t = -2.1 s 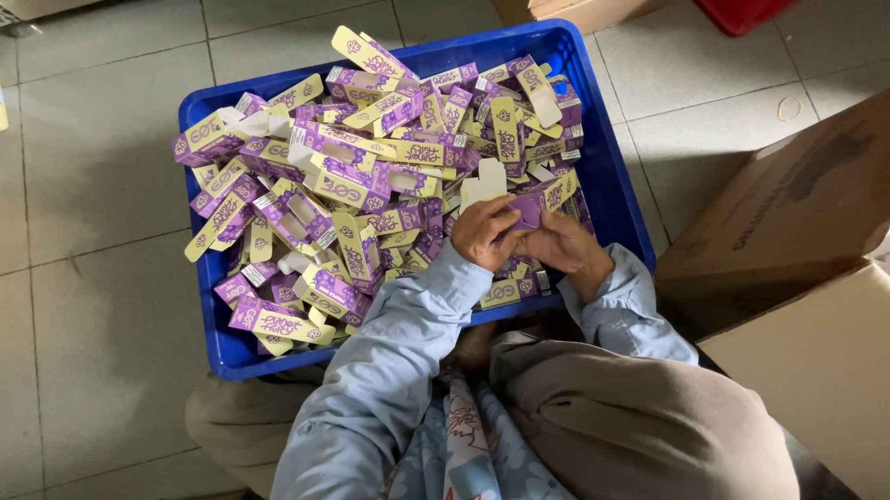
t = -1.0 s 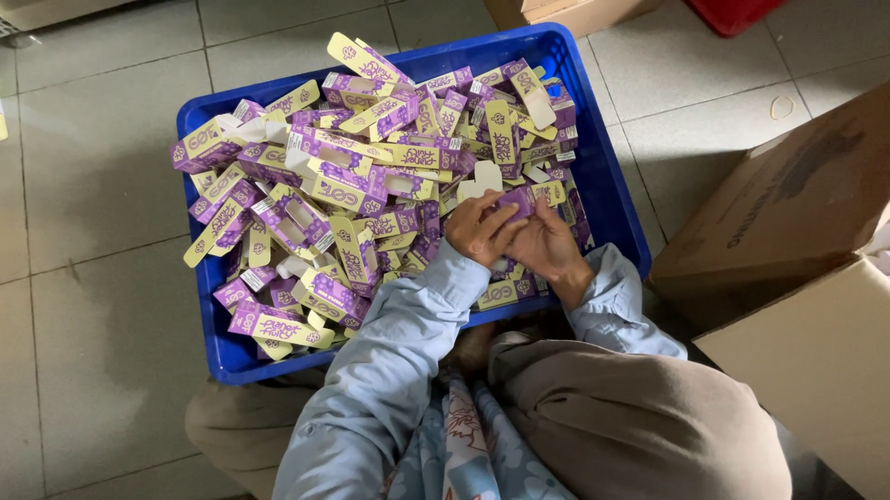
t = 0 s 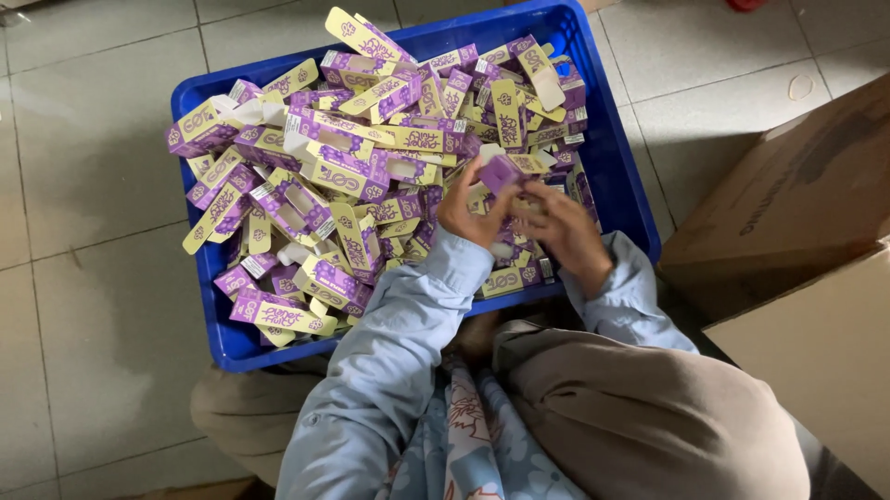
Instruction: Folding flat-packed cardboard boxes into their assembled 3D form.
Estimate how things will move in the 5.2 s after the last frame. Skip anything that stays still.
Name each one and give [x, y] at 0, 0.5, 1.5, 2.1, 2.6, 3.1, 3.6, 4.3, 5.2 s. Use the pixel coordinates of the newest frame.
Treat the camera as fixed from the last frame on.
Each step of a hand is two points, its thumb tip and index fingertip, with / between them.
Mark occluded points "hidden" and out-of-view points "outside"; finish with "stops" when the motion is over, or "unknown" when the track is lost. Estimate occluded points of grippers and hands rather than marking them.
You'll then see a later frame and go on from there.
purple and yellow cardboard box: [503, 172] [513, 178] [529, 197] [454, 137] [466, 171] [448, 153] [473, 166] [471, 172] [469, 173]
left hand: [514, 184]/[481, 156] [526, 190]/[499, 159] [543, 207]/[527, 187] [463, 170]/[437, 154] [487, 181]/[451, 161] [450, 172]/[416, 150] [431, 163]/[450, 157] [433, 158]/[468, 163] [434, 161]/[470, 166]
right hand: [551, 199]/[528, 186] [525, 207]/[520, 186] [552, 197]/[566, 228] [566, 175]/[568, 158] [586, 215]/[586, 213] [567, 192]/[577, 179] [565, 203]/[573, 191] [583, 203]/[597, 192] [550, 229]/[545, 225]

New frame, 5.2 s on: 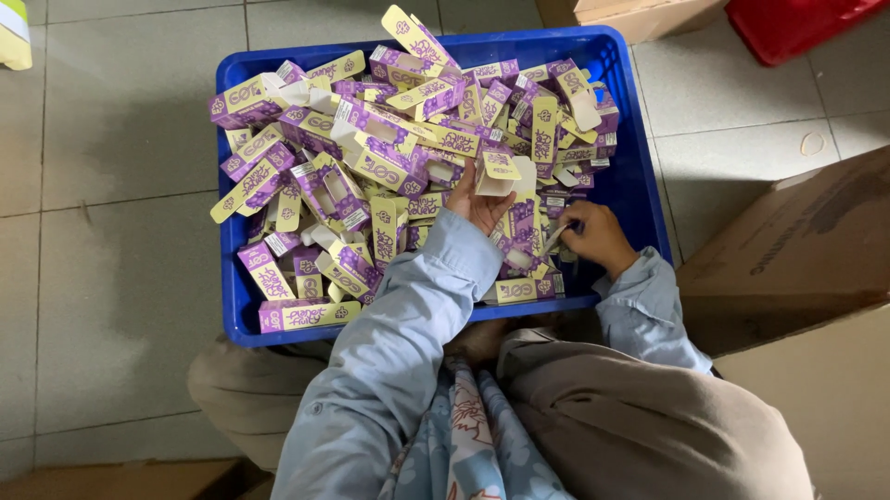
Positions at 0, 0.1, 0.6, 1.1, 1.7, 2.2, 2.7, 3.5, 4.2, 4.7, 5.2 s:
purple and yellow cardboard box: [495, 171] [496, 172] [528, 184] [520, 169] [532, 194] [544, 193] [512, 176] [515, 180] [509, 180] [518, 181] [544, 187]
left hand: [464, 154]/[496, 164] [464, 154]/[497, 164] [489, 163]/[499, 154] [502, 160]/[481, 140] [545, 205]/[529, 188] [506, 186]/[495, 180] [482, 160]/[505, 166] [487, 160]/[511, 170] [481, 158]/[505, 172] [489, 156]/[508, 174] [510, 166]/[504, 173]
right hand: [567, 234]/[562, 229] [569, 230]/[557, 220] [510, 245]/[520, 205] [576, 208]/[566, 209] [557, 209]/[531, 216] [550, 202]/[511, 200] [489, 273]/[485, 228] [494, 287]/[474, 255] [575, 203]/[570, 197] [571, 206]/[569, 202] [565, 211]/[563, 245]

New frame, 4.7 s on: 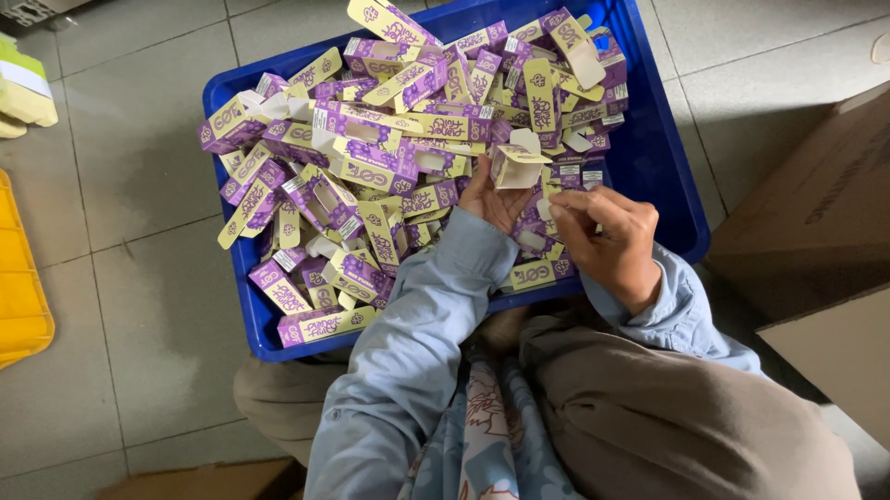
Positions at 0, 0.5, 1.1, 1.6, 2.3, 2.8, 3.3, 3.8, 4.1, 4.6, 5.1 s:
purple and yellow cardboard box: [516, 165] [536, 174] [540, 175] [554, 185] [554, 194] [561, 200] [594, 162] [512, 172] [530, 193] [532, 196] [557, 190]
left hand: [477, 146]/[507, 157] [494, 159]/[492, 164] [541, 191]/[514, 177] [554, 212]/[540, 190] [561, 216]/[547, 194] [566, 217]/[560, 198] [536, 191]/[533, 165] [497, 165]/[525, 151] [499, 158]/[532, 151] [499, 160]/[533, 153] [515, 169]/[535, 148]
right hand: [556, 201]/[551, 198] [558, 201]/[560, 239] [560, 199]/[535, 199] [574, 200]/[548, 215] [586, 198]/[568, 224] [586, 191]/[583, 235] [549, 190]/[562, 204] [536, 235]/[531, 227] [547, 219]/[547, 219] [550, 219]/[550, 223] [517, 219]/[534, 232]

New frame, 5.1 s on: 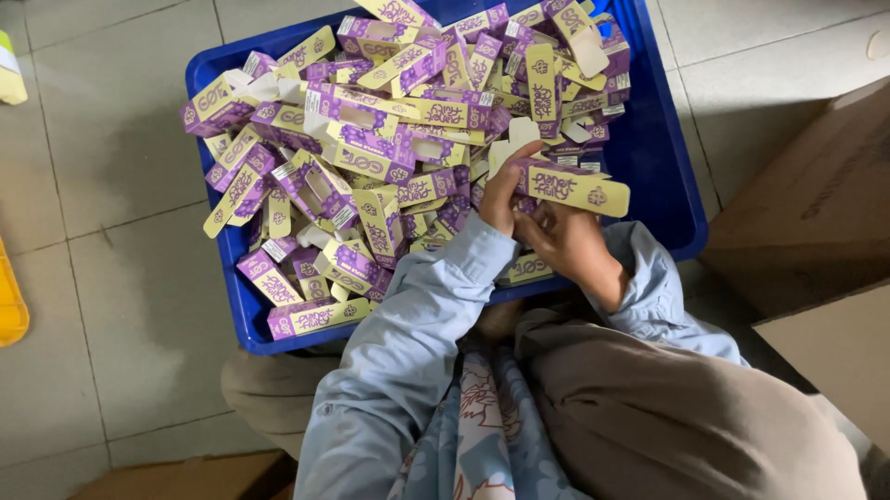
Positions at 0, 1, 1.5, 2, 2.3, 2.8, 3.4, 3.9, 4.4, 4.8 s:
purple and yellow cardboard box: [560, 186] [592, 176] [599, 180] [598, 181] [591, 182] [520, 107] [462, 108] [471, 113] stops
purple and yellow cardboard box: hidden hidden hidden hidden hidden hidden [559, 186] [552, 161] [560, 153] [551, 174]
left hand: [518, 163]/[539, 141] [539, 180]/[543, 145] [542, 181]/[547, 149] [541, 180]/[546, 147] [536, 174]/[546, 149] [483, 146]/[456, 128] [499, 149]/[448, 122] [558, 188]/[543, 159] [539, 167]/[543, 152] [573, 184]/[559, 151]
right hand: [520, 216]/[536, 229] [549, 198]/[546, 227] [543, 192]/[538, 221] [538, 199]/[540, 221] [543, 199]/[539, 201] [586, 197]/[581, 167] [573, 210]/[562, 171] [551, 189]/[556, 193] [566, 156]/[570, 146] [567, 163]/[553, 187]

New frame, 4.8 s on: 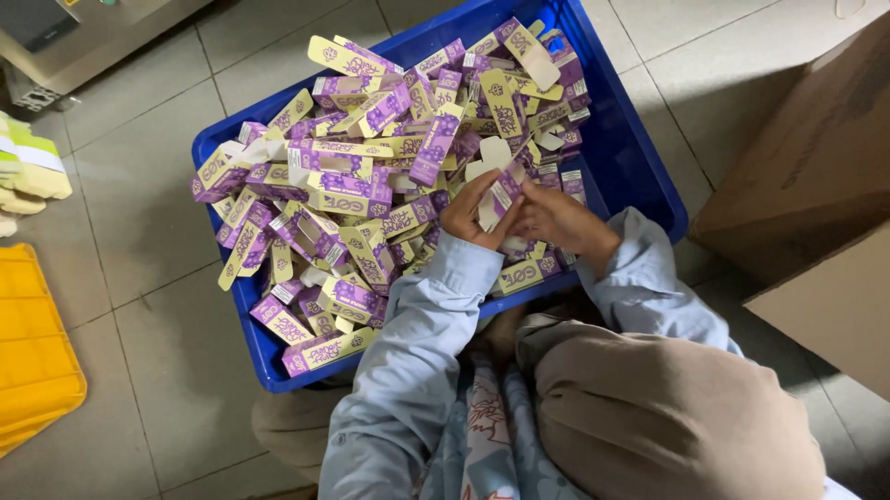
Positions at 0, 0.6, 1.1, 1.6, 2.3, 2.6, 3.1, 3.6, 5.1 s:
purple and yellow cardboard box: [506, 192] [510, 184] [514, 193] [521, 201] [526, 220] [525, 225] [513, 229] [508, 223] [514, 233]
left hand: [525, 198]/[502, 171] [510, 196]/[481, 166] [538, 215]/[501, 170] [533, 227]/[506, 197] [536, 237]/[518, 217] [529, 239]/[525, 221] [522, 248]/[512, 234] [511, 235]/[513, 232] [515, 248]/[523, 244]
right hand: [521, 179]/[517, 203] [507, 210]/[530, 148] [524, 205]/[531, 144] [523, 216]/[539, 195] [527, 237]/[530, 212] [525, 236]/[520, 220] [525, 238]/[516, 236] [516, 233]/[514, 234] [523, 233]/[526, 228]

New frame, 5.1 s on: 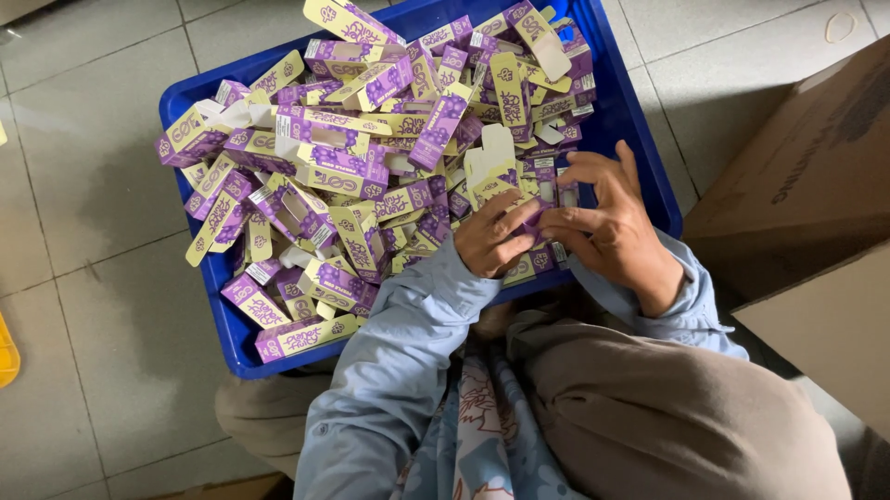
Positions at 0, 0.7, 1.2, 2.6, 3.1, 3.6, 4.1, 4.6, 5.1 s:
purple and yellow cardboard box: [531, 222] [533, 217] [503, 189] [526, 203] [540, 221] [551, 231] [539, 229] [535, 224] [531, 217]
left hand: [531, 238]/[540, 235] [529, 236]/[540, 230] [517, 192]/[524, 202] [527, 221]/[512, 224] [536, 245]/[553, 235] [558, 241]/[567, 244] [534, 249]/[560, 248] [530, 246]/[545, 237] [546, 235]/[545, 227]
right hand: [541, 223]/[544, 218] [565, 219]/[561, 207] [565, 226]/[551, 192] [576, 210]/[565, 197] [567, 220]/[563, 228] [574, 218]/[571, 239] [563, 218]/[557, 242] [559, 203]/[564, 241] [555, 203]/[568, 233]

